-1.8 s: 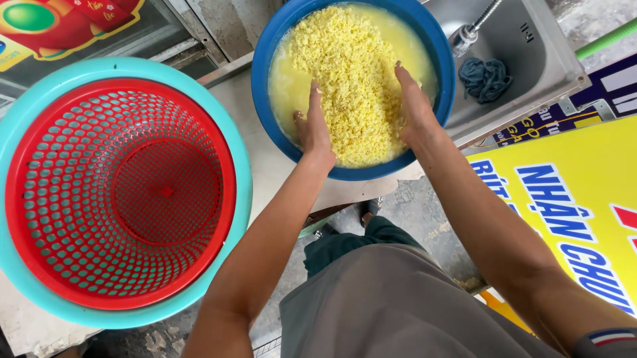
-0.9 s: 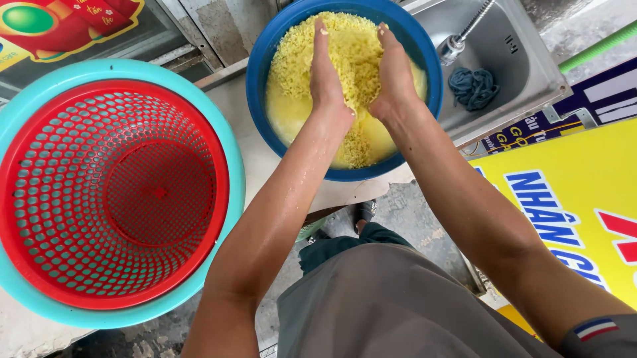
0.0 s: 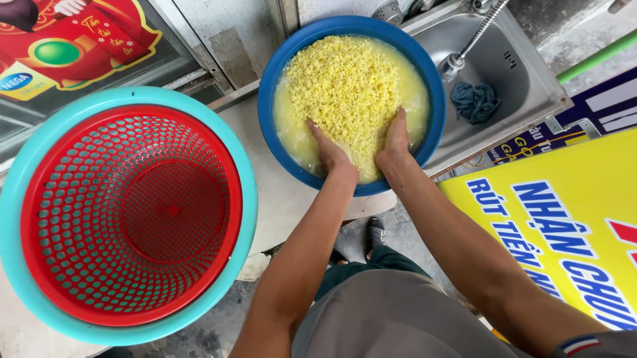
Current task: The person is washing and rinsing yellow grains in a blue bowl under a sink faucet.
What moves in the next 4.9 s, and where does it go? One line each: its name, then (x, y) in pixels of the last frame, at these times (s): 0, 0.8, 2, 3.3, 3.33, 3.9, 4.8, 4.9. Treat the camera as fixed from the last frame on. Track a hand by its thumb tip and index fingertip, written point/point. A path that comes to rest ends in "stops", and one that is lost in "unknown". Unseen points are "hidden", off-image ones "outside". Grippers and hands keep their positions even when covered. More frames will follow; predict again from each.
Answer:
left hand: (307, 123)/(329, 126) (319, 78)/(316, 79) (315, 107)/(296, 90) (320, 105)/(304, 78) (324, 108)/(307, 81) (303, 107)/(293, 78) (304, 86)/(295, 60) (303, 81)/(300, 66)
right hand: (402, 107)/(384, 110) (339, 85)/(332, 89) (323, 104)/(316, 81) (315, 90)/(306, 62) (316, 90)/(307, 62) (312, 136)/(308, 101) (311, 85)/(304, 65) (322, 78)/(320, 66)

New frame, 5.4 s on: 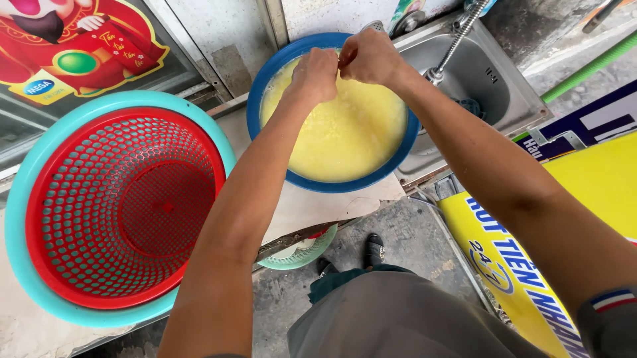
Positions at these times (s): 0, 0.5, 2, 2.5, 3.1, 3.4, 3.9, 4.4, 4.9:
left hand: (327, 85)/(329, 73) (336, 89)/(339, 72) (292, 11)/(321, 20) (398, 51)/(383, 36) (474, 81)/(474, 87) (424, 99)/(434, 91) (464, 80)/(452, 89) (453, 84)/(450, 89) (500, 74)/(486, 82)
right hand: (345, 77)/(340, 66) (353, 88)/(347, 70) (323, 69)/(323, 36) (423, 67)/(425, 56) (524, 6)/outside (525, 1)/outside (436, 73)/(430, 85) (514, 54)/(512, 48) outside

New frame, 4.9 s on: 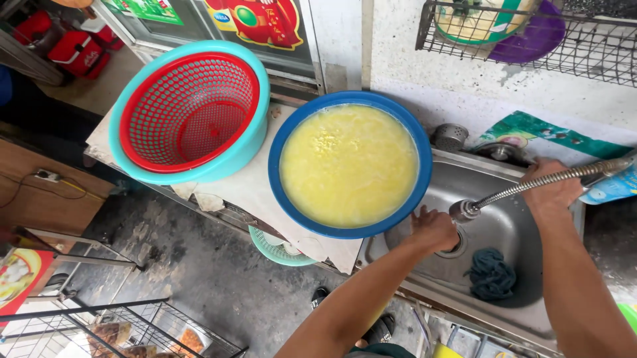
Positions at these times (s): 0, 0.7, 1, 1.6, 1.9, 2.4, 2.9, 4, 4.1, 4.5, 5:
blue bowl of yellow grains: (350, 164) (350, 164) (350, 164) (350, 164) (350, 164) (350, 164) (368, 168) (433, 248) (460, 272) (540, 331) (546, 335)
flexible metal faucet spout: (532, 184) (532, 184) (532, 184) (532, 184) (532, 191) (561, 171) (571, 178) stops
chrome faucet handle: (553, 171) (597, 205) stops
left hand: (453, 230)/(445, 228) (394, 156)/(398, 138) (306, 86)/(299, 68) (273, 95)/(267, 76) (294, 104)/(290, 79) (322, 120)/(307, 106) (314, 104)/(317, 109) (363, 166)/(375, 180) (388, 184)/(397, 203) (459, 235)/(470, 248) (477, 241)/(482, 262)
right hand: (532, 165)/(539, 169) (485, 211)/(484, 200) (445, 216)/(459, 210) (410, 196)/(418, 188) (447, 182)/(469, 196) (481, 153)/(477, 162) (472, 192)/(481, 188) (536, 282)/(530, 275) (583, 318)/(570, 304) outside outside

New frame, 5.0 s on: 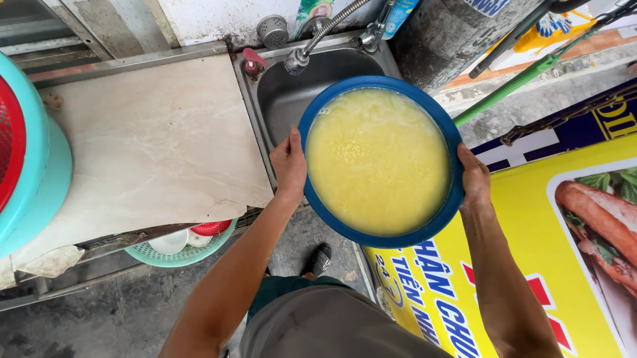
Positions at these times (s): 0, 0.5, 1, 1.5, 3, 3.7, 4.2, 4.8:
blue bowl of yellow grains: (380, 161) (384, 169) (393, 171) stops
left hand: (296, 129)/(311, 142) (301, 116)/(306, 131) (320, 114)/(320, 109) (319, 117)/(319, 111) (313, 126)/(316, 120) stops
right hand: (463, 146)/(450, 141) (457, 158)/(444, 155) (459, 161)/(446, 157) (457, 162)/(444, 160) (454, 160)/(444, 160) (452, 158)/(453, 144) stops

